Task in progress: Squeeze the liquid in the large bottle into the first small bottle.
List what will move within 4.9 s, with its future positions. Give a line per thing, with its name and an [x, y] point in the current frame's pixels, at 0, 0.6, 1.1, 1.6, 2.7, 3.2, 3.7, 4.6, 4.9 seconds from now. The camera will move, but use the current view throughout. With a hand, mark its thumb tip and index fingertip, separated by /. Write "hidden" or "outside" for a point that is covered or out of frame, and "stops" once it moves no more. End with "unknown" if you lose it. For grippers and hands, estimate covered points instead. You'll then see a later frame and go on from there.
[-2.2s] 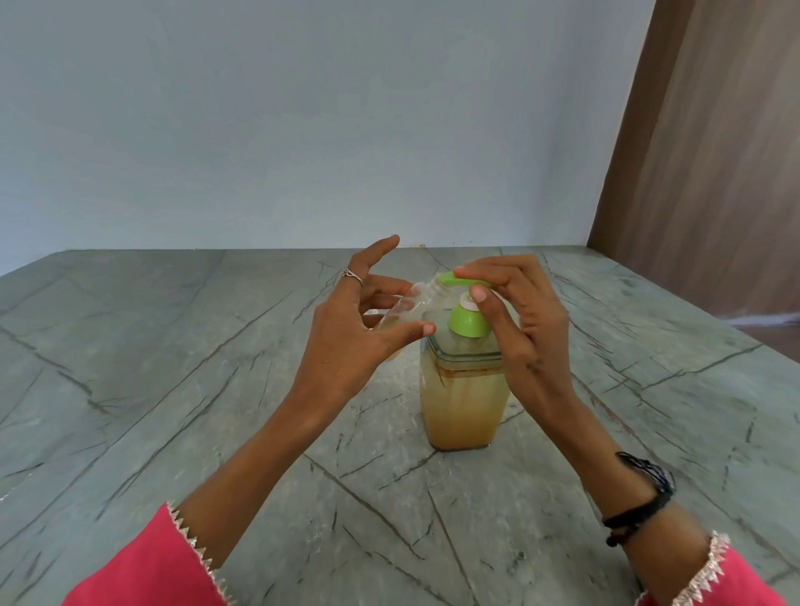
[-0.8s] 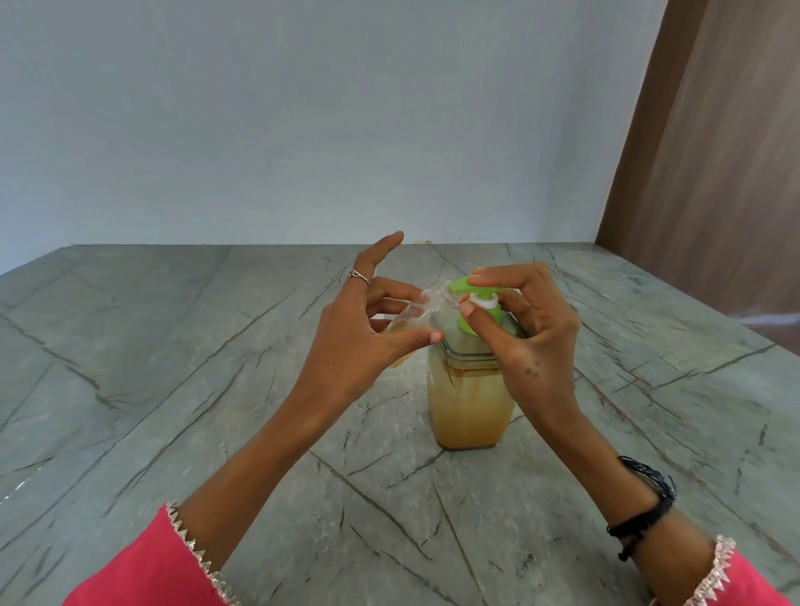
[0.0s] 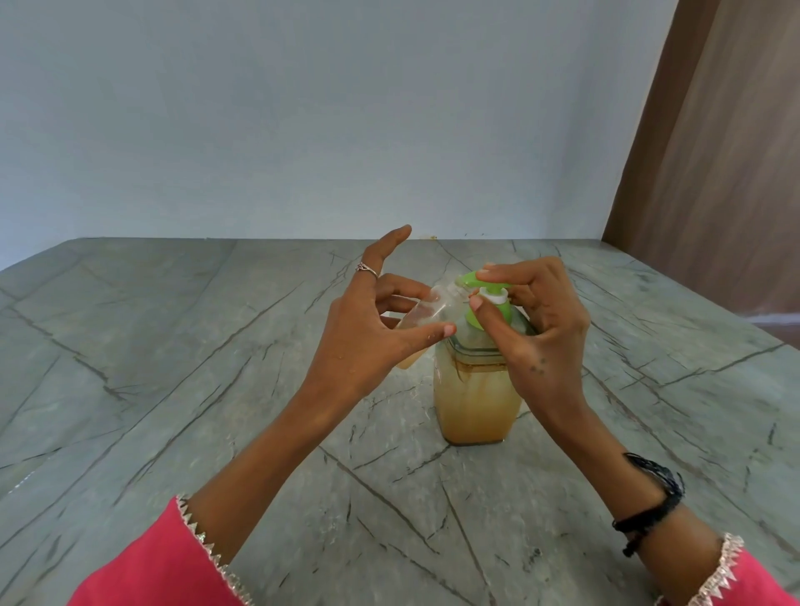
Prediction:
left hand: [456, 327]/[412, 227] [457, 323]/[418, 222] [457, 319]/[450, 269] [459, 327]/[450, 275] [459, 320]/[448, 267] [456, 324]/[448, 272] [461, 316]/[451, 264] stops
right hand: [475, 291]/[484, 272] [473, 292]/[486, 261] [476, 293]/[488, 258] [475, 288]/[483, 272] [478, 290]/[489, 255] [478, 286]/[486, 267] [475, 298]/[485, 248] [461, 303]/[483, 252] [463, 301]/[481, 259]

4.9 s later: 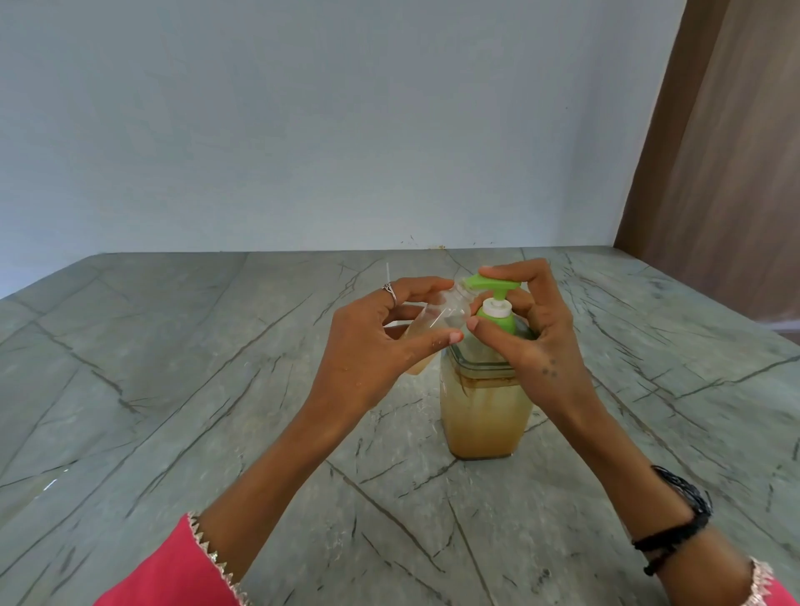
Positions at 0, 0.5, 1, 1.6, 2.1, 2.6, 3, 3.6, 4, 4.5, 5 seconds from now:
right hand: [466, 315]/[483, 273] [465, 315]/[484, 272] [466, 315]/[484, 271] [469, 317]/[472, 288] [467, 314]/[474, 276] [471, 312]/[486, 285] [474, 313]/[485, 278] [465, 321]/[476, 272] [469, 319]/[492, 275] [470, 321]/[490, 272] [475, 320]/[482, 266]

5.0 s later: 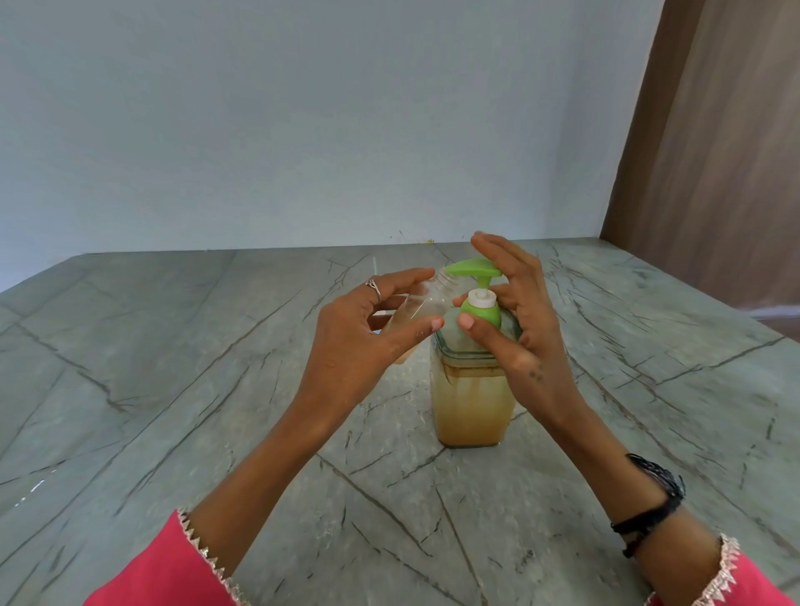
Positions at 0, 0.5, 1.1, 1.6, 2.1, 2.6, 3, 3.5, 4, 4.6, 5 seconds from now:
right hand: [459, 311]/[466, 257] [476, 289]/[469, 265] [455, 309]/[470, 257] [458, 300]/[471, 276] [458, 305]/[475, 262] [459, 303]/[474, 272] [460, 301]/[477, 268] [460, 301]/[473, 266] [460, 297]/[479, 271] [460, 305]/[479, 259] [462, 307]/[476, 260]

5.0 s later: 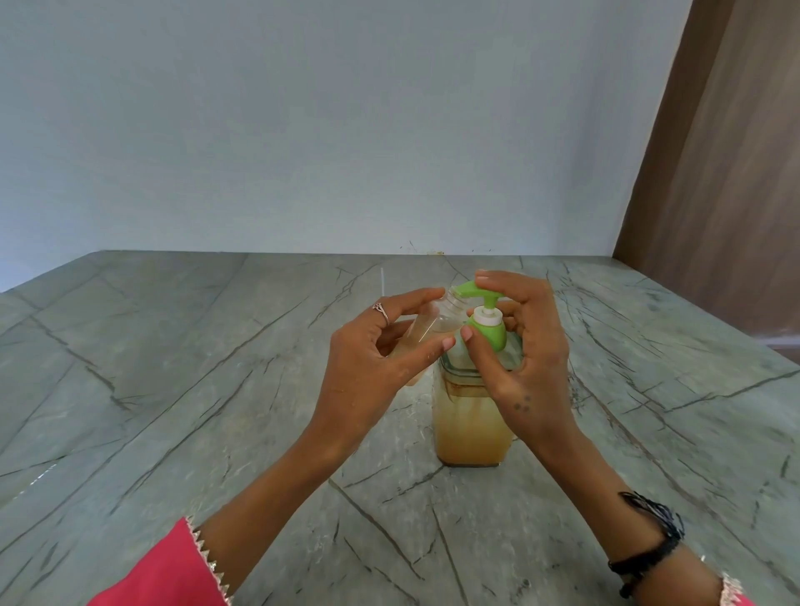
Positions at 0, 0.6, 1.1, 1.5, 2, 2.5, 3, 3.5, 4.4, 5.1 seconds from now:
right hand: [466, 323]/[483, 277] [477, 321]/[474, 297] [477, 317]/[476, 280] [477, 318]/[475, 292] [478, 315]/[479, 289] [476, 324]/[481, 283] [481, 307]/[480, 285] [501, 311]/[482, 286] [508, 285]/[475, 306] [474, 307]/[483, 272]

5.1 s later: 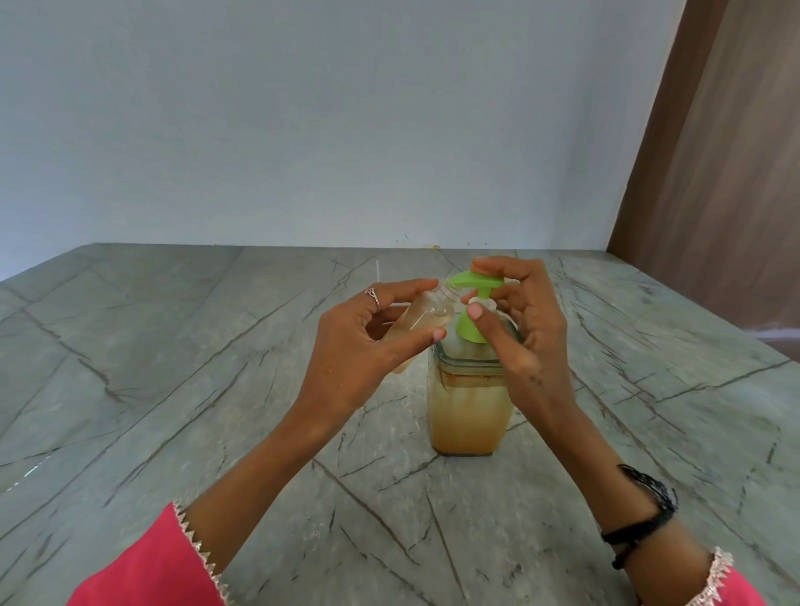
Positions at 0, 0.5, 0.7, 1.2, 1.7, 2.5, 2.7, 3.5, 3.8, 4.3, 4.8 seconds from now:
right hand: [469, 298]/[478, 263] [451, 319]/[474, 263] [452, 315]/[472, 272] [453, 315]/[459, 283] [452, 313]/[469, 276] [456, 314]/[471, 271] [456, 315]/[472, 282] [458, 315]/[468, 282] [457, 311]/[470, 289] [456, 309]/[467, 274] [456, 308]/[466, 277]

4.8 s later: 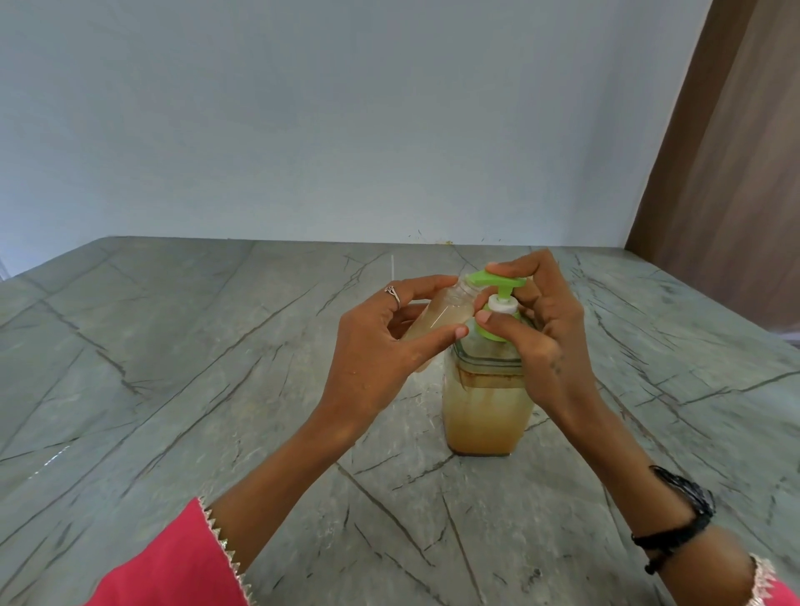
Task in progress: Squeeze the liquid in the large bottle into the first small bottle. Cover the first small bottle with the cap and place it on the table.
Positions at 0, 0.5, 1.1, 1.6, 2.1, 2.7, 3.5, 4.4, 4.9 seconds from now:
small clear plastic bottle: [441, 319] [441, 320] [437, 322] [392, 356] [329, 382] [337, 385] stops
small clear plastic bottle: hidden hidden hidden hidden [368, 365] [368, 365] [366, 358] [330, 335] [330, 335]
left hand: [471, 327]/[457, 270] [470, 327]/[454, 274] [464, 326]/[434, 262] [423, 357]/[384, 287] [359, 369]/[315, 313] [365, 378]/[321, 323] [364, 381]/[319, 325] [361, 382]/[315, 329] [361, 379]/[316, 330]
right hand: [476, 304]/[488, 273] [476, 303]/[489, 282] [473, 311]/[483, 263] [469, 313]/[457, 307] [394, 339]/[389, 333] [390, 374]/[410, 315] [360, 373]/[379, 341] [399, 348]/[417, 324] [406, 340]/[406, 337]

